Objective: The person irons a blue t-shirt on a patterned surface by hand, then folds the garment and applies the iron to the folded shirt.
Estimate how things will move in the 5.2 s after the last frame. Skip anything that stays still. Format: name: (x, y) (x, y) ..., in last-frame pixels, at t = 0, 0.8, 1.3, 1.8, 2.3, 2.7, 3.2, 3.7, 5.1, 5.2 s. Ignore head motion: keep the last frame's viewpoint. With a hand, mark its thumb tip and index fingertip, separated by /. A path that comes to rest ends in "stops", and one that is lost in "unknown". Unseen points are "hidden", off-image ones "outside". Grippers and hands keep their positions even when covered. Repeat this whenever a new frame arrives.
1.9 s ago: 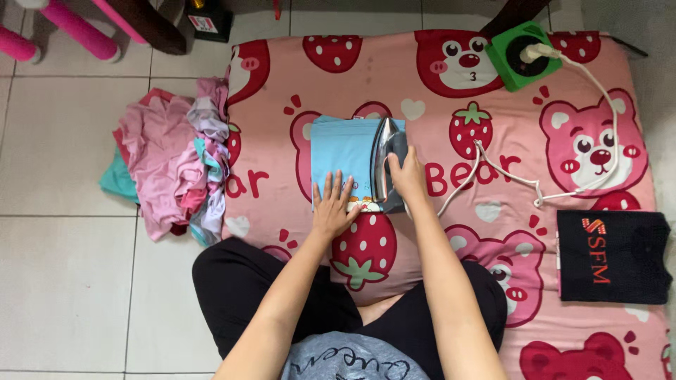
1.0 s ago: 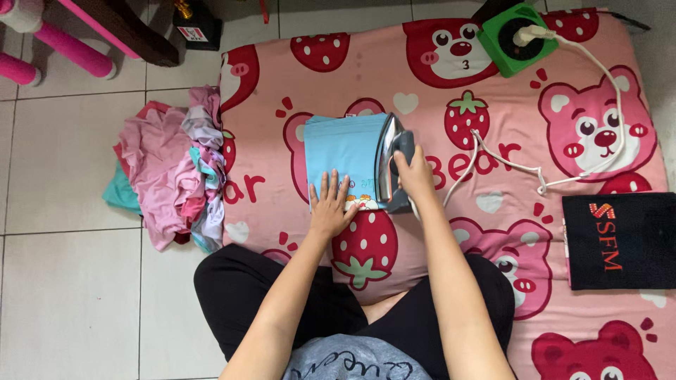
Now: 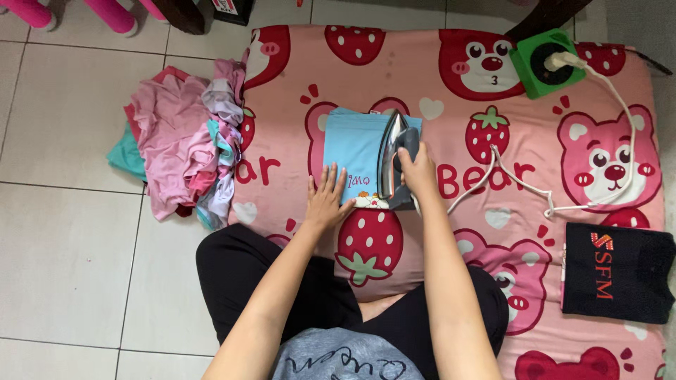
grey and chrome clothes iron: (398, 158) (383, 169) (377, 166) (370, 162) (361, 179) (367, 172) (364, 157) (357, 190) (340, 150) (338, 145)
left hand: (355, 200)/(343, 167) (353, 199)/(338, 167) (352, 200)/(338, 167) (351, 198)/(338, 168) (344, 194)/(336, 167) (344, 199)/(333, 170) (343, 197)/(331, 169) (335, 196)/(329, 170) (332, 199)/(322, 172) (331, 200)/(321, 173)
right hand: (399, 150)/(408, 148) (385, 164)/(393, 164) (377, 159)/(385, 161) (368, 157)/(379, 156) (359, 172)/(370, 170) (365, 169)/(379, 163) (360, 150)/(373, 145) (355, 189)/(367, 184) (335, 142)/(352, 133) (333, 136)/(348, 131)

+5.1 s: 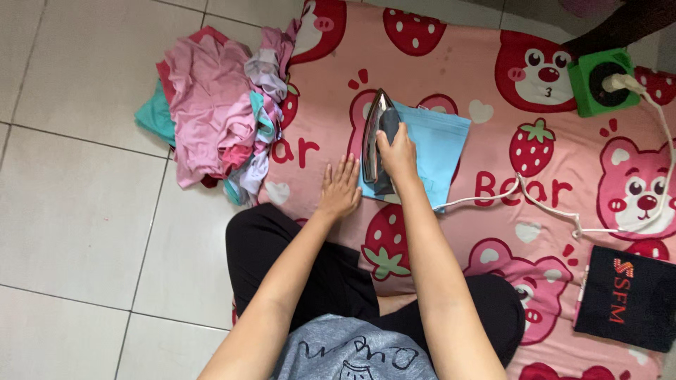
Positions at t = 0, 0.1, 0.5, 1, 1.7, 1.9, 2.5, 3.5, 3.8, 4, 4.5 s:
grey and chrome clothes iron: (380, 140) (380, 135) (382, 170) (385, 140) (378, 176) (381, 155) (386, 165) (387, 163) (389, 189) (389, 169) (418, 168)
left hand: (360, 188)/(355, 159) (359, 188)/(354, 160) (357, 187)/(355, 160) (355, 190)/(354, 161) (355, 186)/(350, 156) (356, 184)/(351, 154) (358, 182)/(353, 152) (364, 193)/(361, 162) (365, 197)/(366, 169) (364, 197)/(365, 167) (366, 196)/(360, 166)
right hand: (378, 132)/(395, 125) (377, 125)/(391, 122) (380, 167)/(398, 158) (388, 131)/(394, 133) (378, 173)/(389, 165) (381, 149)/(396, 142) (386, 157)/(402, 150) (385, 155)/(402, 146) (389, 188)/(405, 176) (389, 164)/(407, 152) (421, 157)/(436, 152)

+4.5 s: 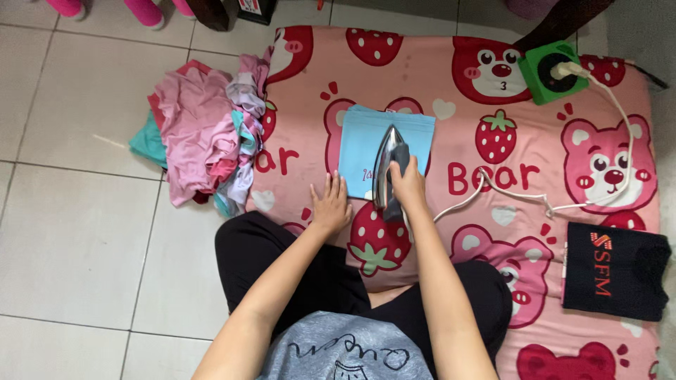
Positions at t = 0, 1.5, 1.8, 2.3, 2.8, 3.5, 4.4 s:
grey and chrome clothes iron: (392, 172) (400, 179) (413, 155) (409, 189) (412, 160) (404, 157) (384, 153)
left hand: (349, 206)/(340, 178) (369, 201)/(365, 172) (369, 201)/(365, 173) (370, 202)/(366, 174) (365, 201)/(362, 172) (362, 199)/(353, 169) (360, 200)/(349, 169)
right hand: (392, 162)/(406, 156) (402, 174)/(412, 170) (416, 143)/(424, 147) (412, 182)/(420, 185) (416, 149)/(424, 153) (405, 143)/(415, 140) (383, 140)/(393, 141)

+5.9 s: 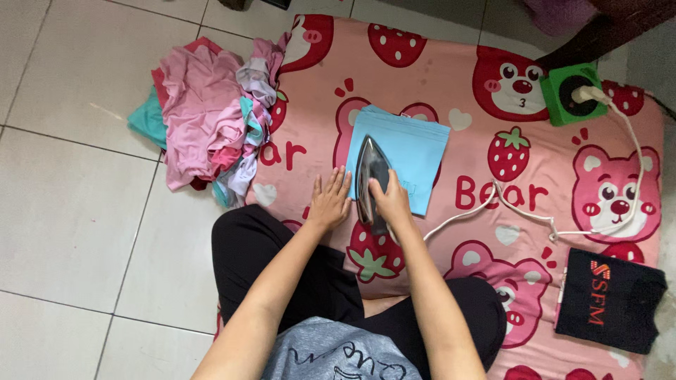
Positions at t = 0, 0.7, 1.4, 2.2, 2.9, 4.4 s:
grey and chrome clothes iron: (373, 183) (374, 185) (450, 180) (476, 186) (582, 185) (560, 197)
folded light blue t-shirt: (395, 160) (395, 160) (395, 160) (395, 160) (395, 160) (413, 166)
left hand: (349, 199)/(347, 172) (353, 198)/(347, 168) (372, 211)/(370, 180) (391, 214)/(399, 186) (403, 213)/(422, 190) (412, 214)/(429, 189)
right hand: (370, 181)/(386, 170) (364, 180)/(384, 169) (441, 168)/(452, 169) (460, 173)/(468, 177) (515, 183)/(531, 171) (437, 195)/(445, 193)

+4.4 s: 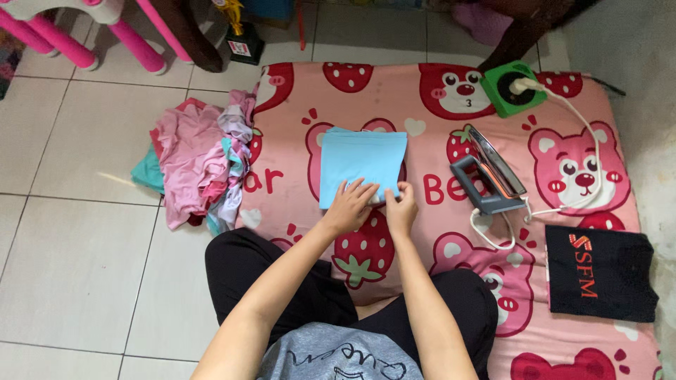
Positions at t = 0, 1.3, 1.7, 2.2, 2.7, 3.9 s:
grey and chrome clothes iron: (490, 174) (490, 174) (490, 174) (490, 174) (490, 174) (484, 158)
folded light blue t-shirt: (362, 168) (396, 175) (377, 205) (369, 134) (360, 166) (362, 164)
left hand: (367, 210)/(377, 185) (358, 156)/(360, 151) (336, 166)/(340, 162) (329, 147)/(331, 141) (318, 200)/(320, 197) (352, 207)/(347, 180)
right hand: (388, 189)/(395, 187) (432, 179)/(431, 174) (430, 182)/(423, 179) (422, 161)/(416, 148) (396, 211)/(390, 200) (444, 185)/(457, 168)

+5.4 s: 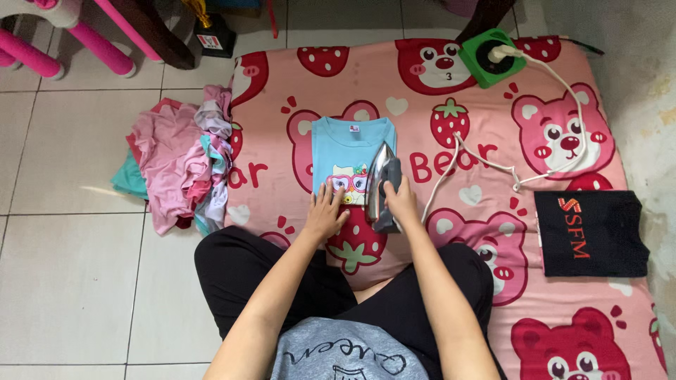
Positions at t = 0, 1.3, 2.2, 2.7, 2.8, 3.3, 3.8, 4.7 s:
grey and chrome clothes iron: (384, 187) (387, 175) (385, 197) (382, 162) (383, 153) (379, 180) (377, 159) (372, 166)
left hand: (348, 212)/(341, 186) (349, 199)/(341, 172) stops
right hand: (386, 183)/(391, 180) (390, 171)/(399, 172) (388, 191)/(398, 192) (387, 150)/(397, 154) (389, 143)/(400, 147) (380, 175)/(392, 176) (377, 148)/(388, 149) (373, 158)/(384, 157)

